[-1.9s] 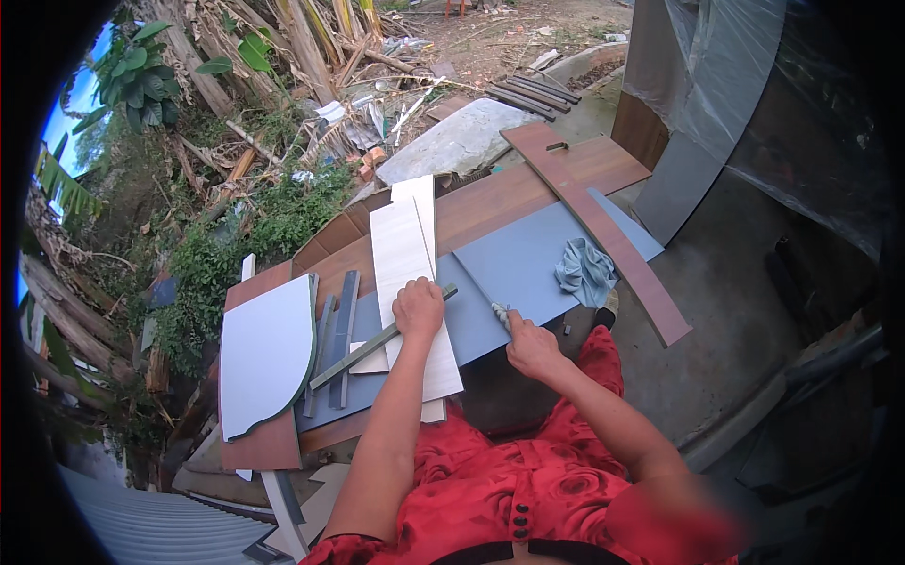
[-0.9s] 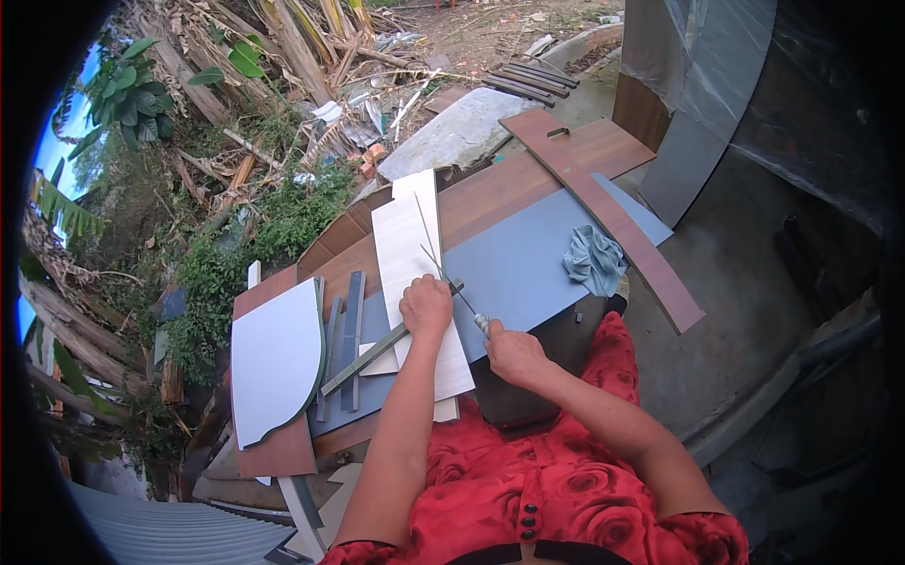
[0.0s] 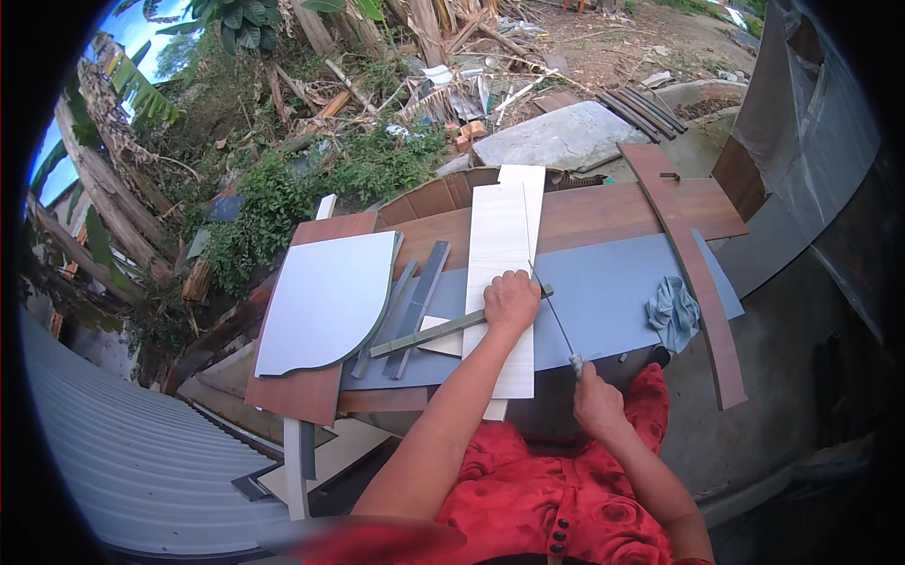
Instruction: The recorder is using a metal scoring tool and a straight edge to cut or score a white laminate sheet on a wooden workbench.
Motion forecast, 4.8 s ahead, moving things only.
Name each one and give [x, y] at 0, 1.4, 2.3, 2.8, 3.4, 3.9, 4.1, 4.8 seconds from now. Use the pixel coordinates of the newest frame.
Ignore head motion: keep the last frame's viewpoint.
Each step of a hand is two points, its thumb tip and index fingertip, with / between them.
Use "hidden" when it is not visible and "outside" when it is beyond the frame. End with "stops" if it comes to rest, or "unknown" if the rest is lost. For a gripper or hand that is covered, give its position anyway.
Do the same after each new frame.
hacksaw blade with cloth-wrapped handle: [561, 331] [571, 355] [548, 291] [566, 331] [576, 342] [579, 352] [566, 320] [555, 298]
right hand: [581, 386]/[587, 376] [584, 406]/[594, 398] [570, 349]/[579, 341] [584, 379]/[593, 370] [591, 395]/[600, 382] [594, 400]/[602, 391] [585, 376]/[593, 364] [575, 353]/[581, 342]

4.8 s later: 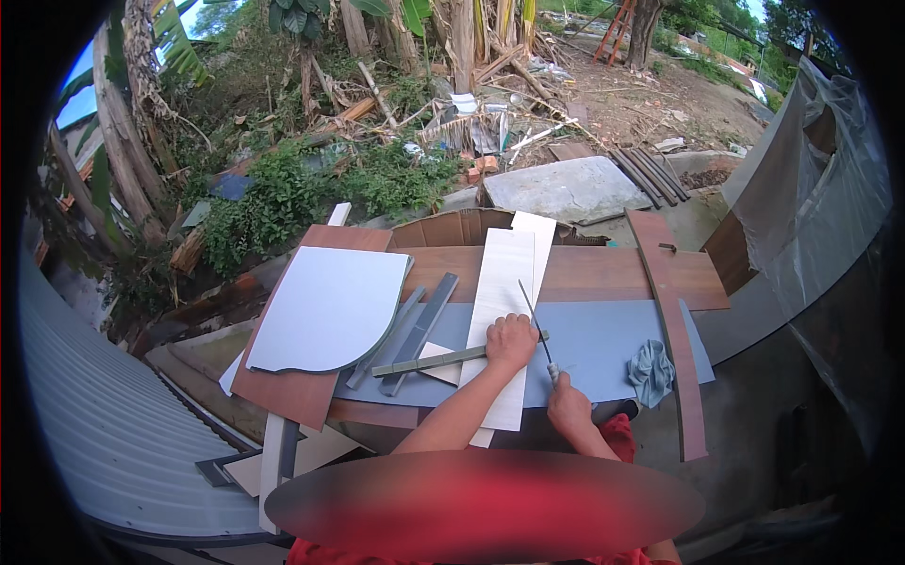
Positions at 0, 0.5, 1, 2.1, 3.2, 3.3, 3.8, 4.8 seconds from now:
hacksaw blade with cloth-wrapped handle: [544, 343] [551, 380] [550, 391] [532, 341] [531, 326] [534, 347] [531, 331] [548, 384]
right hand: [556, 394]/[562, 386] [561, 428]/[569, 421] [561, 435]/[567, 429] [549, 395]/[553, 389] [547, 386]/[549, 379] [551, 398]/[555, 394] [546, 383]/[550, 377] [559, 428]/[565, 422]

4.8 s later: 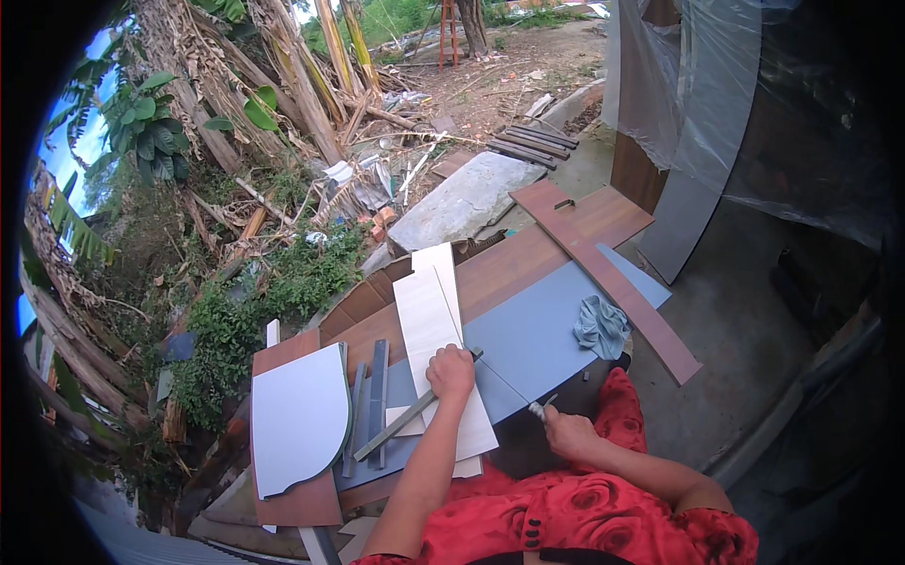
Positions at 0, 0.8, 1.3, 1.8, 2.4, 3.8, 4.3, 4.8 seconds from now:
hacksaw blade with cloth-wrapped handle: [513, 390] [499, 358] [525, 372] [534, 374] [525, 369] [531, 382] [494, 364] [474, 348]
long grey-green strip: [420, 405] [427, 402] [433, 399] [436, 397] [435, 397] [431, 405] stops
left hand: [461, 351]/[455, 357] [472, 348]/[467, 352] [472, 346]/[468, 348] [475, 344]/[472, 347] [476, 345]/[470, 347] [473, 347]/[468, 350] [467, 351]/[463, 355] [466, 350]/[460, 354]
right hand: [545, 422]/[549, 413] [532, 393]/[536, 383] [558, 408]/[558, 395] [563, 411]/[565, 400] [558, 407]/[559, 395] [562, 420]/[564, 403] [530, 399]/[533, 391] [517, 388]/[518, 380]

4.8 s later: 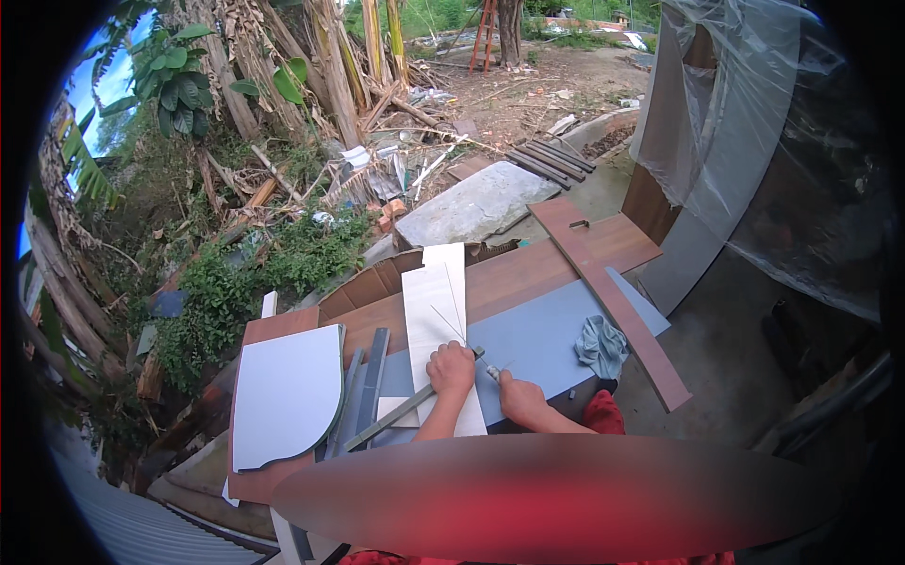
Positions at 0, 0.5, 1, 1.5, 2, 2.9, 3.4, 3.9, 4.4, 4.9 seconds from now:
hacksaw blade with cloth-wrapped handle: [471, 350] [491, 376] [510, 398] [501, 388] [477, 362] [506, 391] [507, 392] [484, 367] [482, 356] [551, 401]
right hand: [508, 395]/[510, 387] [524, 414]/[527, 409] [539, 434]/[544, 427] [531, 426]/[533, 419] [512, 405]/[514, 397] [535, 426]/[540, 420] [534, 429]/[539, 423] [520, 410]/[523, 403] [514, 399]/[518, 391] [567, 450]/[574, 443]

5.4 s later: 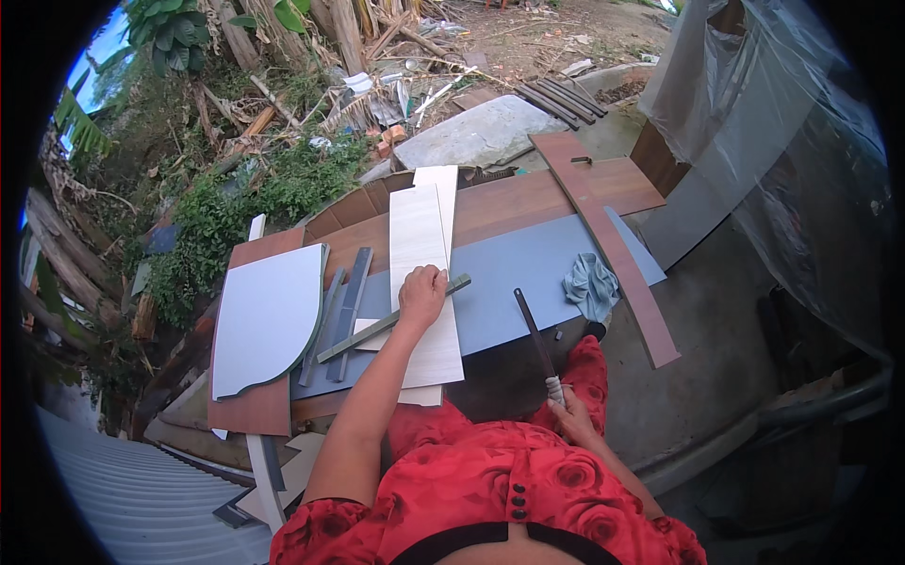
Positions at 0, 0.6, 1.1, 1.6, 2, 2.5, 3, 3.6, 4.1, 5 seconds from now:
hacksaw blade with cloth-wrapped handle: [542, 353] [542, 352] [545, 352] [545, 351] [550, 350] [553, 352] [524, 299] [503, 291] stops
long grey-green strip: [394, 318] [393, 318] [390, 321] [388, 329] [390, 330] [292, 328] [390, 331] [388, 348] [373, 364] [349, 343]
white wood-grain laminate plank: [423, 284] [423, 284] [423, 284] [423, 284] [423, 284] [423, 284] [423, 284] [423, 284] [414, 284] [365, 291]
left hand: [443, 274]/[435, 280] [387, 334]/[376, 318] [383, 342]/[375, 329] [381, 347]/[374, 334] [387, 346]/[379, 334] [301, 341]/[290, 335] [386, 352]/[378, 344] [396, 376]/[388, 371] [389, 381]/[384, 370] [363, 370]/[344, 356]
right hand: [550, 402]/[551, 396] [551, 400]/[550, 398] [554, 399]/[553, 391] [555, 399]/[555, 391] [558, 397]/[558, 393] [561, 396]/[561, 393] [535, 345]/[538, 351] [485, 364]/[496, 332] [436, 394]/[446, 351] [520, 393]/[517, 391]

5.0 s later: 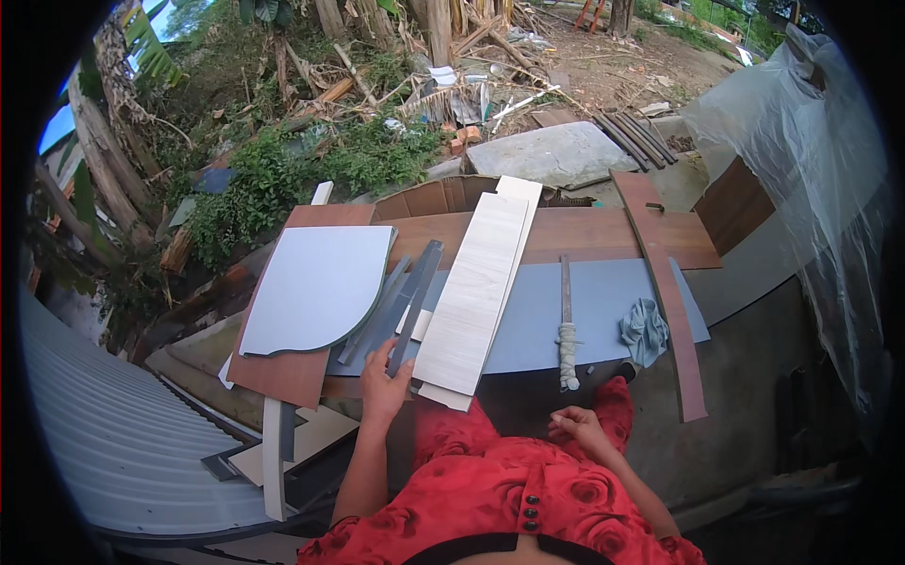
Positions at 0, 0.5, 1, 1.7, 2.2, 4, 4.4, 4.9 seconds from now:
hacksaw blade with cloth-wrapped handle: [567, 319] [567, 319] [567, 319] [567, 319] [567, 319] [556, 321] [559, 305] [530, 316]
long grey-green strip: [406, 333] [444, 336] [470, 331] [470, 331] [470, 331] [437, 322] [446, 320] [446, 320]
left hand: [411, 363]/[394, 344] [444, 348]/[438, 330] [367, 552]/[272, 520] unknown
right hand: [554, 418]/[550, 415] [574, 442]/[581, 431] [583, 427]/[600, 415] [590, 426]/[600, 415] [593, 426]/[599, 416] [551, 364]/[562, 347] [556, 364]/[560, 344] [540, 362]/[548, 354]

